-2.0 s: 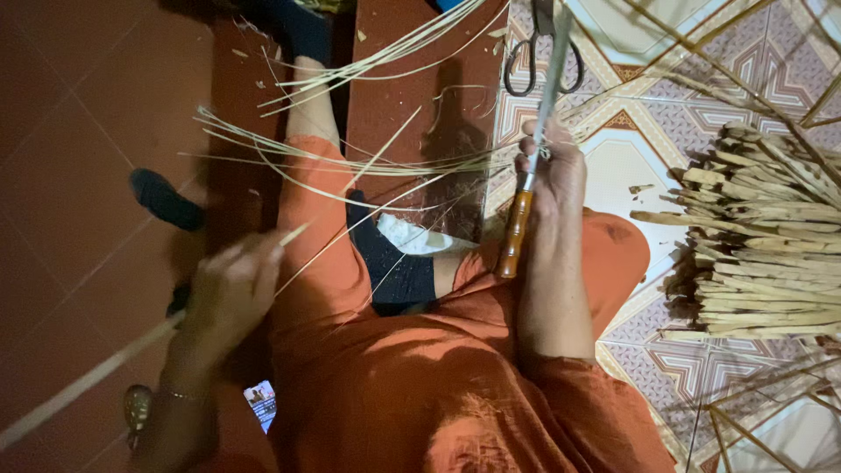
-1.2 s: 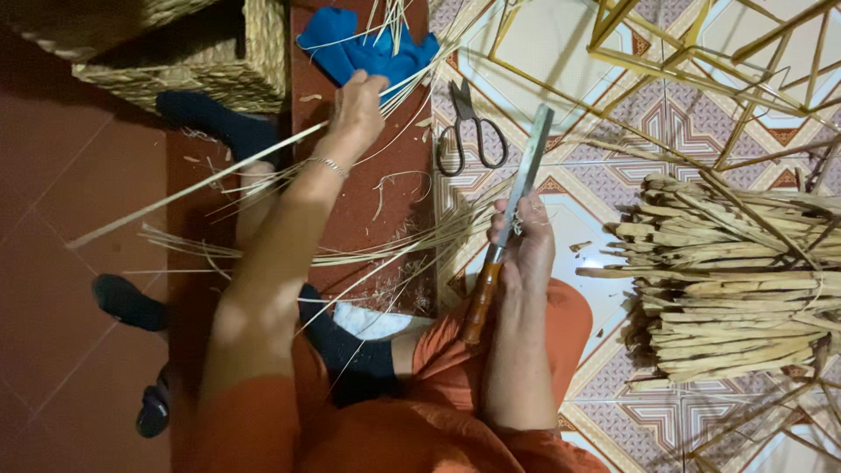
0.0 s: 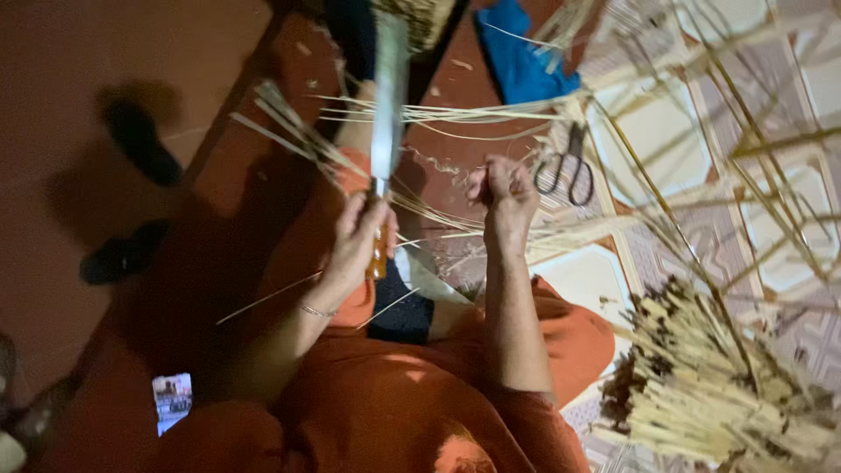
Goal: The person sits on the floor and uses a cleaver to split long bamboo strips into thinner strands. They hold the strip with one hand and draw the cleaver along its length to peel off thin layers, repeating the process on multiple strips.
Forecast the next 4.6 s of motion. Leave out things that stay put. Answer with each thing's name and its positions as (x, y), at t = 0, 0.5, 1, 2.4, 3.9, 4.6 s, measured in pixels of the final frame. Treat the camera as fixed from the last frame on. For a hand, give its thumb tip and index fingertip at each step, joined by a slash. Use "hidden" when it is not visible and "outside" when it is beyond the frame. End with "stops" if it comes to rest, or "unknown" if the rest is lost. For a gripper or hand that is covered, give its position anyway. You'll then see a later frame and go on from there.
cleaver with wooden handle: (384, 142) (136, 131) (164, 136) (552, 212) (404, 263) (418, 248)
long thin bamboo strip: hidden hidden hidden (398, 225) (486, 181) (481, 187)
wisp of bamboo shavings: (449, 169) (362, 96) (277, 25) stops
left hand: (382, 204)/(389, 204) (191, 187)/(209, 177) (186, 196)/(217, 184) (376, 224)/(373, 227) (353, 249)/(355, 250) (314, 272)/(319, 273)
right hand: (497, 162)/(489, 160) outside (296, 73)/(294, 18) (563, 199)/(566, 187) (398, 250)/(393, 230) (416, 236)/(418, 222)

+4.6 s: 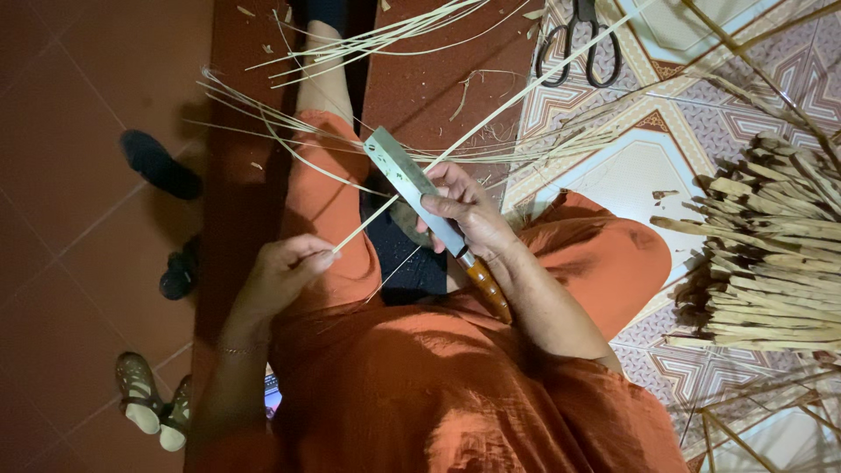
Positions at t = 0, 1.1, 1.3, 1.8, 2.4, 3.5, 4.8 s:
cleaver with wooden handle: (428, 210) (420, 214) (433, 203) (461, 183) stops
long thin bamboo strip: (493, 117) (457, 141) (449, 148) (425, 170) (361, 197) (301, 243) (398, 185)
left hand: (330, 257)/(335, 256) (386, 200)/(387, 197) (376, 208)/(378, 206) (314, 239)/(318, 242) (270, 249)/(275, 250) (355, 211)/(357, 212) (381, 194)/(385, 189)
right hand: (423, 198)/(423, 181) (411, 200)/(415, 186) (425, 188)/(430, 174) (456, 167)/(460, 154) (464, 162)/(472, 147) (467, 166)/(473, 148) (466, 170)/(465, 153)

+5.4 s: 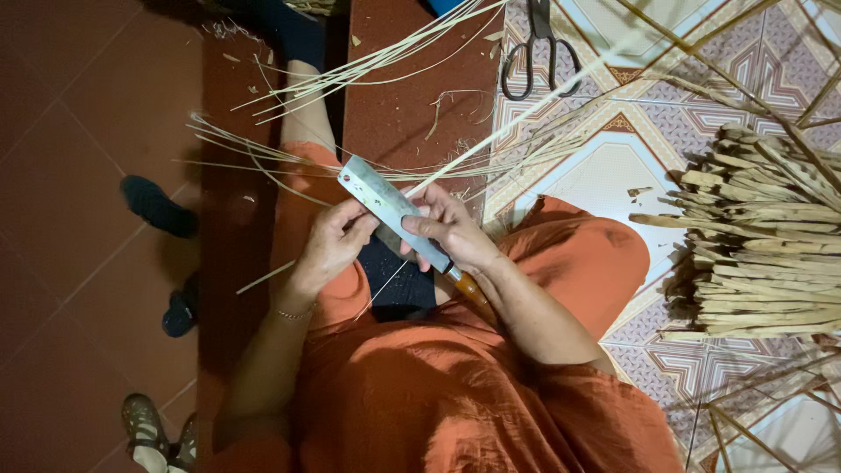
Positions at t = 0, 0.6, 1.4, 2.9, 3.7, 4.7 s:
cleaver with wooden handle: (407, 226) (439, 200) (472, 175) (474, 202) (461, 250) (512, 212)
long thin bamboo strip: (447, 168) (410, 193) (353, 214) (310, 221) (292, 218) (266, 208)
left hand: (377, 216)/(383, 213) (348, 234)/(354, 231) (268, 260)/(273, 260) (336, 211)/(337, 211) (389, 202)/(387, 195) (388, 209)/(385, 203)
right hand: (408, 217)/(407, 206) (439, 191)/(440, 178) (470, 167)/(474, 156) (470, 163)/(455, 154) (463, 218)/(459, 172) (531, 193)/(498, 172)

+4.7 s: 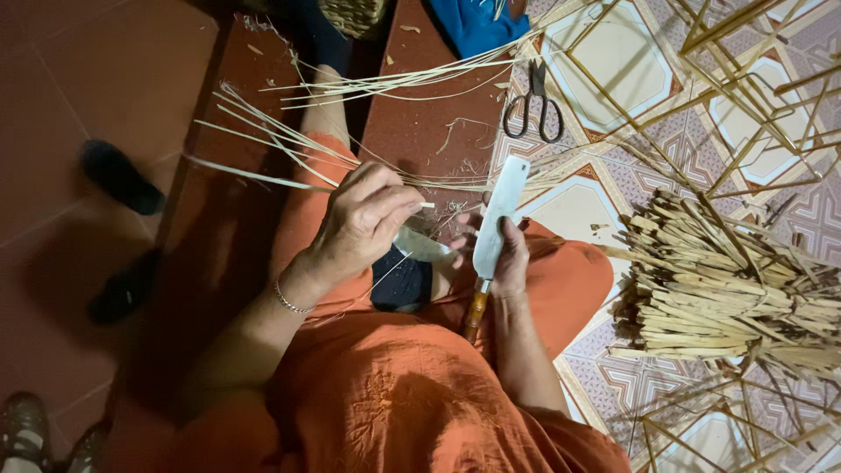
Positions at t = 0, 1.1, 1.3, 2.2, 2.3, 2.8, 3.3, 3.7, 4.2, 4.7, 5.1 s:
cleaver with wooden handle: (495, 236) (470, 255) (471, 262) (467, 275) (467, 276) (464, 275) (461, 276) (474, 265) (484, 269) (466, 261) (481, 259)
long thin bamboo strip: (309, 187) (350, 210) (349, 214) (353, 215) (353, 215) (352, 215) (353, 215) (345, 225) (344, 236) (346, 240) (349, 256)
left hand: (419, 205)/(419, 198) (440, 255)/(440, 245) (439, 260)/(436, 251) (442, 270)/(441, 260) (442, 271)/(441, 261) (440, 271)/(439, 263) (439, 273)/(439, 268) (430, 272)/(432, 258) (436, 275)/(434, 265) (434, 273)/(432, 265) (415, 267)/(411, 264)
right hand: (515, 221)/(485, 203) (507, 280)/(441, 289) (503, 286)/(436, 276) (494, 296)/(438, 279) (494, 297)/(441, 278) (491, 297)/(438, 275) (487, 297)/(438, 273) (499, 289)/(437, 262) (502, 296)/(434, 269) (491, 290)/(428, 265) (499, 285)/(432, 263)

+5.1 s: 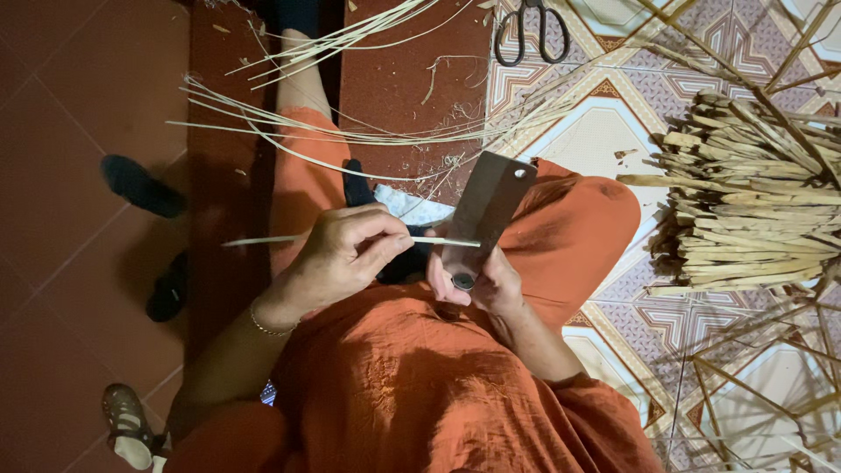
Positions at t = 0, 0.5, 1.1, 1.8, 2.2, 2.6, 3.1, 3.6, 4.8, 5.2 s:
cleaver with wooden handle: (482, 223) (450, 221) (456, 213) (458, 204) (433, 215) (450, 211) (432, 214) (451, 216) (424, 131) (427, 136)
long thin bamboo strip: (335, 238) (347, 240) (368, 237) (366, 233) (397, 240) (387, 239) (397, 238) (416, 238) (442, 113) (457, 101)
left hand: (409, 241)/(404, 238) (422, 243)/(414, 243) (408, 237)/(407, 233) (395, 233)/(396, 227) (413, 241)/(410, 237) (395, 243)/(400, 237) (407, 241)/(410, 236) (395, 242)/(398, 237) (413, 168)/(438, 183) (408, 166)/(434, 181)
right hand: (503, 252)/(430, 233) (475, 250)/(421, 241) (482, 239)/(414, 237) (483, 232)/(413, 228) (462, 242)/(414, 226) (476, 241)/(408, 228) (465, 242)/(416, 227) (473, 244)/(406, 233) (443, 165)/(469, 107) (449, 166)/(468, 130)

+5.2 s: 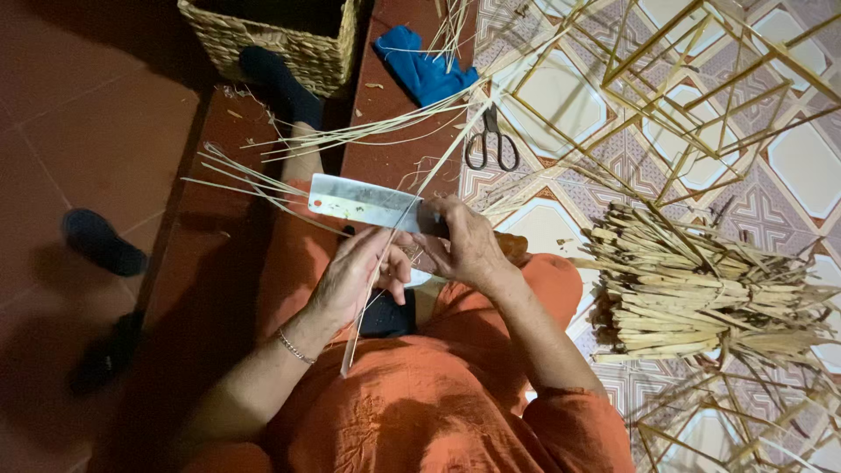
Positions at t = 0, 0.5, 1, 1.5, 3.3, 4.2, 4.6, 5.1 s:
cleaver with wooden handle: (401, 212) (411, 211) (438, 229) (433, 237) (454, 204) (412, 218) (428, 198) (420, 198)
long thin bamboo strip: (423, 188) (437, 187) (452, 178) (453, 179) (459, 193) (427, 195) (402, 225) (348, 275)
left hand: (387, 233)/(405, 246) (402, 249)/(408, 242) (420, 205)/(413, 170) (424, 208)/(410, 197) (289, 26)/(275, 34) (360, 272)/(368, 279) (306, 327)/(318, 333) (291, 363)/(293, 341)
right hand: (416, 235)/(432, 206) (424, 235)/(443, 190) (421, 245)/(414, 218) (427, 255)/(410, 229) (456, 229)/(460, 195) (422, 233)/(429, 220) (429, 216)/(438, 202) (418, 219)/(433, 200)

